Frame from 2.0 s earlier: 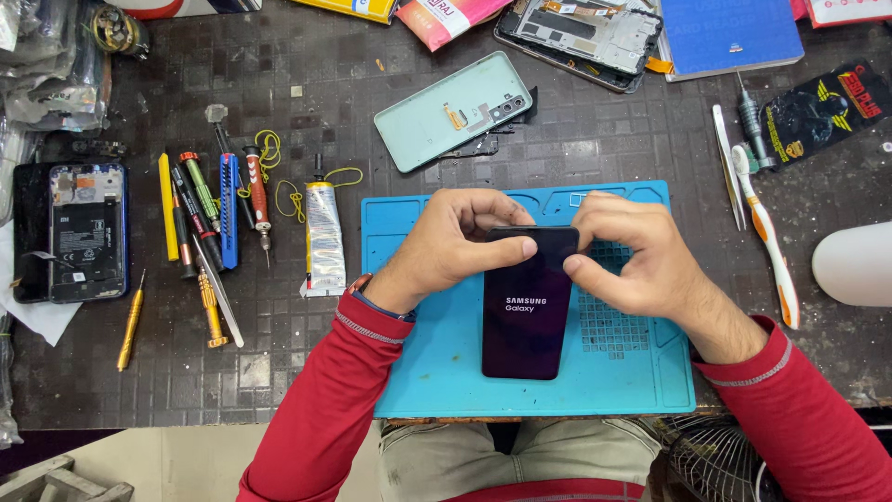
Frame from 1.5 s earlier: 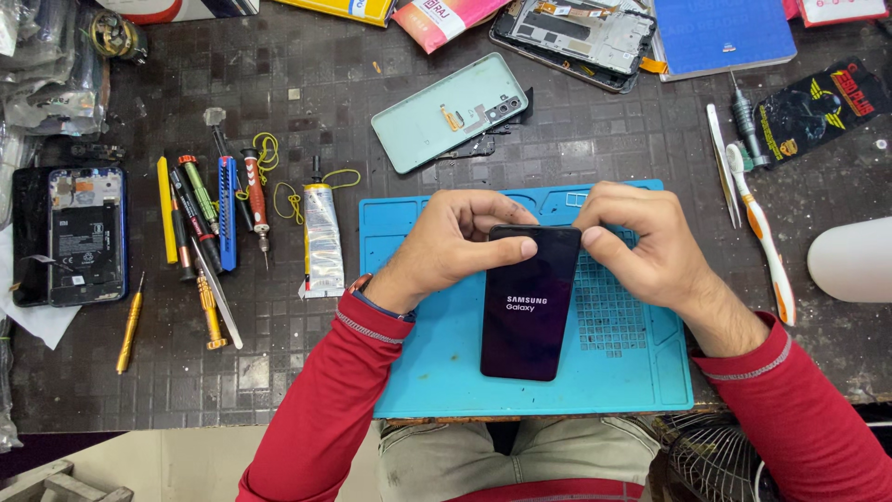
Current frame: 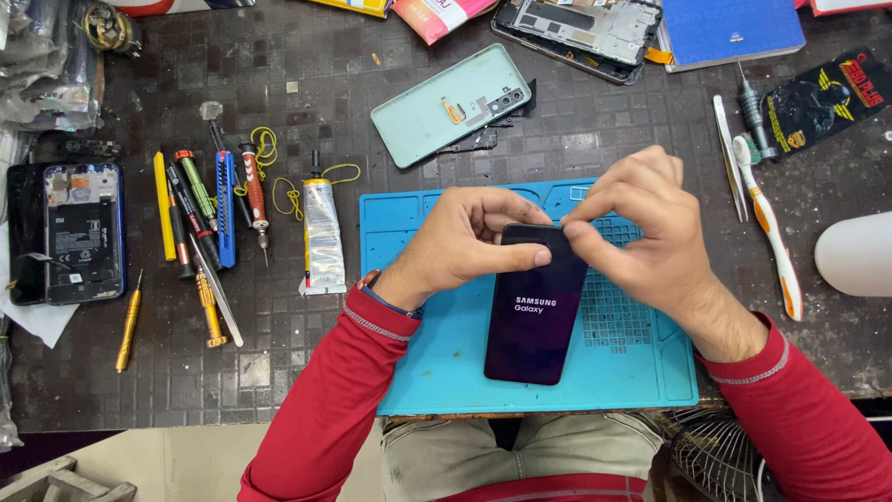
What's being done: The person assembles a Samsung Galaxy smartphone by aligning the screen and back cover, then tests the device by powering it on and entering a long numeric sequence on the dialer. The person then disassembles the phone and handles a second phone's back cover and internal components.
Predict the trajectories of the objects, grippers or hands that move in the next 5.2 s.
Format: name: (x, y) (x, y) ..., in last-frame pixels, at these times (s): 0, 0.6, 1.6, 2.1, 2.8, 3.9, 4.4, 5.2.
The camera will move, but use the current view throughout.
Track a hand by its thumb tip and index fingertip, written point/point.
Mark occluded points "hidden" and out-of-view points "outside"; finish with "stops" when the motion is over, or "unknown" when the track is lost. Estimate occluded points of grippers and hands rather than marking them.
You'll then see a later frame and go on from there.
left hand: (539, 260)/(546, 229) (524, 213)/(542, 230) (528, 220)/(540, 226) (521, 207)/(540, 227) (520, 208)/(522, 231) (528, 213)/(520, 232) (528, 220)/(535, 233) (543, 266)/(544, 238)
right hand: (574, 226)/(587, 221) (644, 167)/(638, 209) (582, 239)/(605, 236) (599, 206)/(611, 221) (594, 244)/(601, 241) (595, 248)/(596, 246) (575, 275)/(600, 255) (594, 225)/(610, 233)

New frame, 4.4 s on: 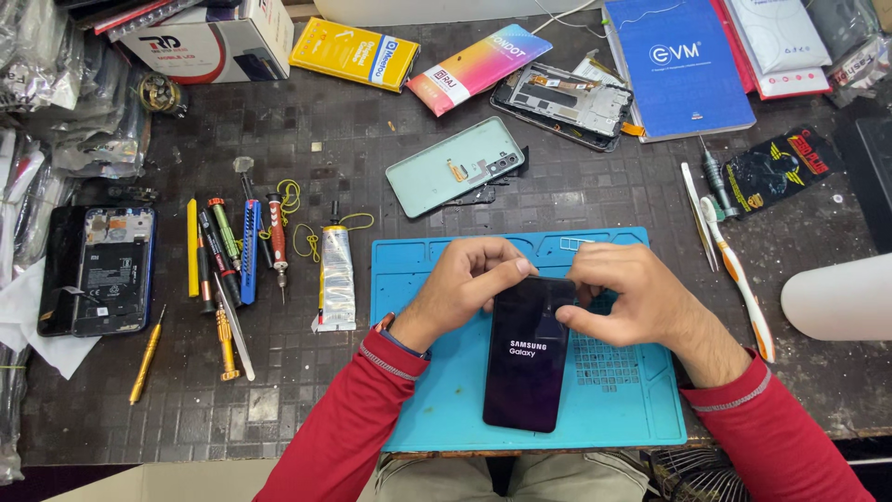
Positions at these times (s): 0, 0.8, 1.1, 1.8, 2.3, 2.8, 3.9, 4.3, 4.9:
black Samsung Galaxy smartphone: (528, 353) (531, 352) (532, 353) (530, 351) (526, 338) (526, 356) (532, 346) (483, 341) (469, 331)
left hand: (521, 265)/(528, 277) (536, 307)/(536, 282) (540, 314)/(536, 282) (519, 253)/(536, 276) (515, 247)/(528, 273) (522, 253)/(530, 278) (524, 282)/(535, 247) (486, 255)/(513, 257) (475, 243)/(488, 260)
right hand: (565, 316)/(586, 297) (580, 271)/(594, 279) (579, 273)/(593, 278) (574, 371)/(544, 302) (530, 442)/(499, 410) (571, 308)/(558, 298) (640, 222)/(628, 239) (635, 224)/(625, 240) (628, 225)/(622, 244)

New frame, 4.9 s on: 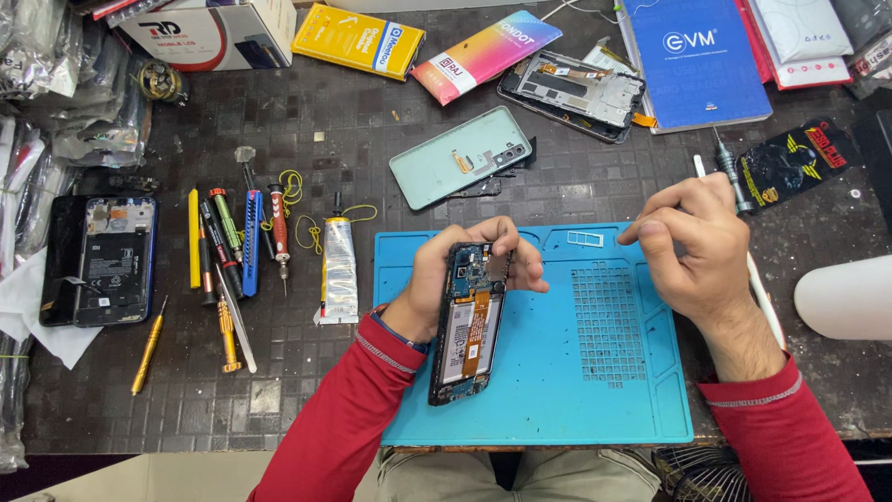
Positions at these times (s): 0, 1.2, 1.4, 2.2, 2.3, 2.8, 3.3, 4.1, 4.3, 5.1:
black Samsung Galaxy smartphone: (470, 323) (508, 343) (513, 340) (524, 324) (524, 323) (525, 327) (525, 327) (530, 332) stops
left hand: (478, 234)/(491, 252) (503, 296)/(526, 263) (514, 297)/(524, 261) (538, 286)/(531, 250) (537, 285)/(532, 249) (529, 259)/(532, 252) (533, 275)/(532, 250) (539, 284)/(540, 257) (539, 286)/(540, 258) (544, 290)/(547, 266)
right hand: (637, 218)/(630, 237) (630, 223)/(627, 243) (629, 223)/(626, 243) (625, 225)/(622, 244) (625, 226)/(619, 243) (608, 246)/(607, 250) (585, 276)/(575, 265) (583, 276)/(577, 273) (584, 279)/(578, 275) (587, 284)/(586, 281)

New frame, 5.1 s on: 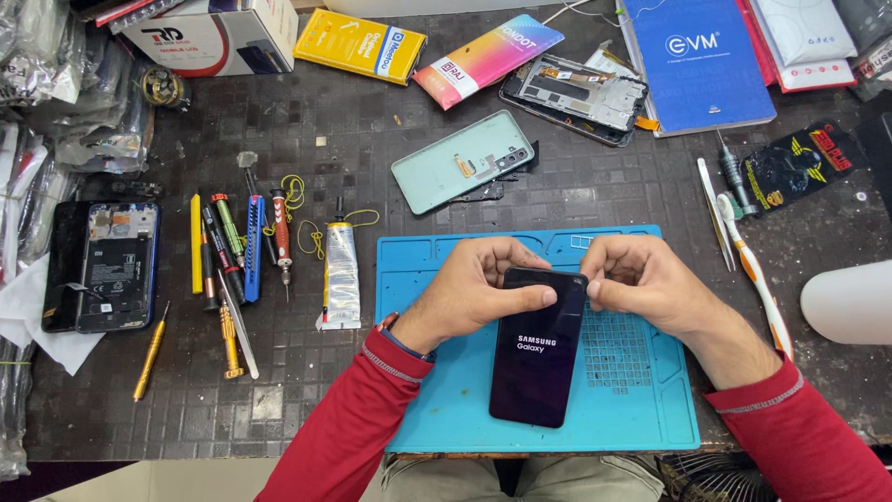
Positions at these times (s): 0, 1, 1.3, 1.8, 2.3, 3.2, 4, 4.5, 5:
left hand: (548, 299)/(551, 274) (551, 310)/(553, 286) (553, 313)/(556, 287) (554, 314)/(555, 287) (547, 315)/(541, 294) (537, 276)/(532, 277) (519, 242)/(534, 267) stops
right hand: (591, 291)/(589, 288) (595, 295)/(597, 296) (596, 295)/(598, 297) (596, 293)/(603, 299) (587, 296)/(592, 302) (603, 245)/(599, 260) (587, 269)/(595, 277) (563, 413)/(533, 381) (557, 443)/(520, 414)

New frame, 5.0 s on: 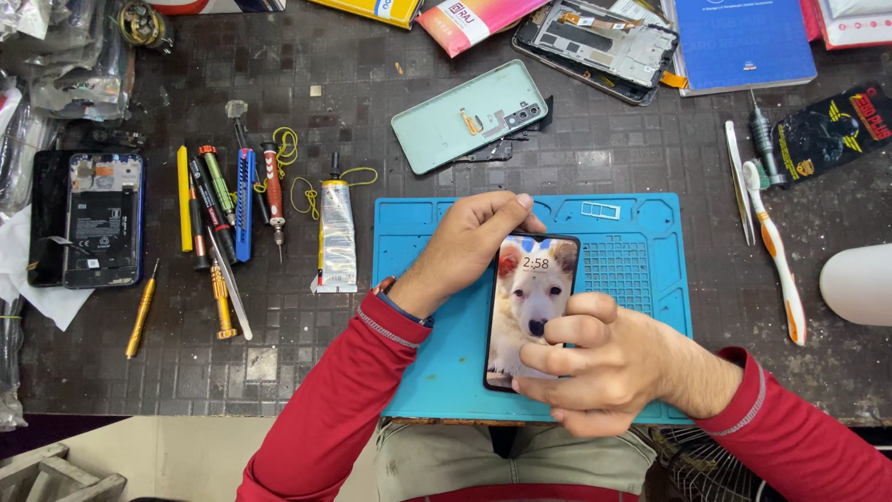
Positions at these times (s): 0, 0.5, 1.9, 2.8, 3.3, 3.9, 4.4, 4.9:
right hand: (560, 409)/(524, 379) (577, 329)/(554, 297) (535, 412)/(528, 389) (549, 406)/(544, 387) (507, 403)/(522, 344) (532, 383)/(555, 333) (520, 390)/(538, 339) (499, 405)/(511, 362)

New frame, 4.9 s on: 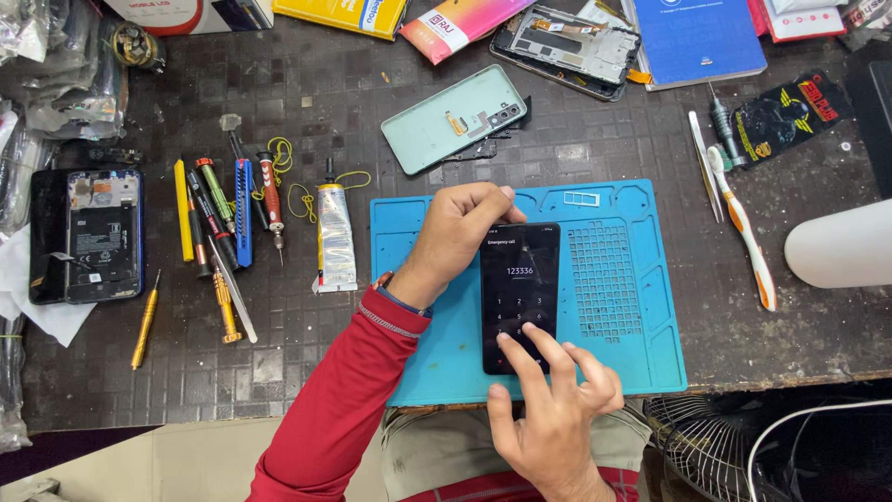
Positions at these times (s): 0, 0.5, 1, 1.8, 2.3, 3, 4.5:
right hand: (496, 383)/(505, 340) (503, 381)/(517, 340) (497, 364)/(507, 319) (498, 390)/(501, 355) (520, 389)/(535, 355) (521, 373)/(541, 331) (513, 386)/(520, 349)

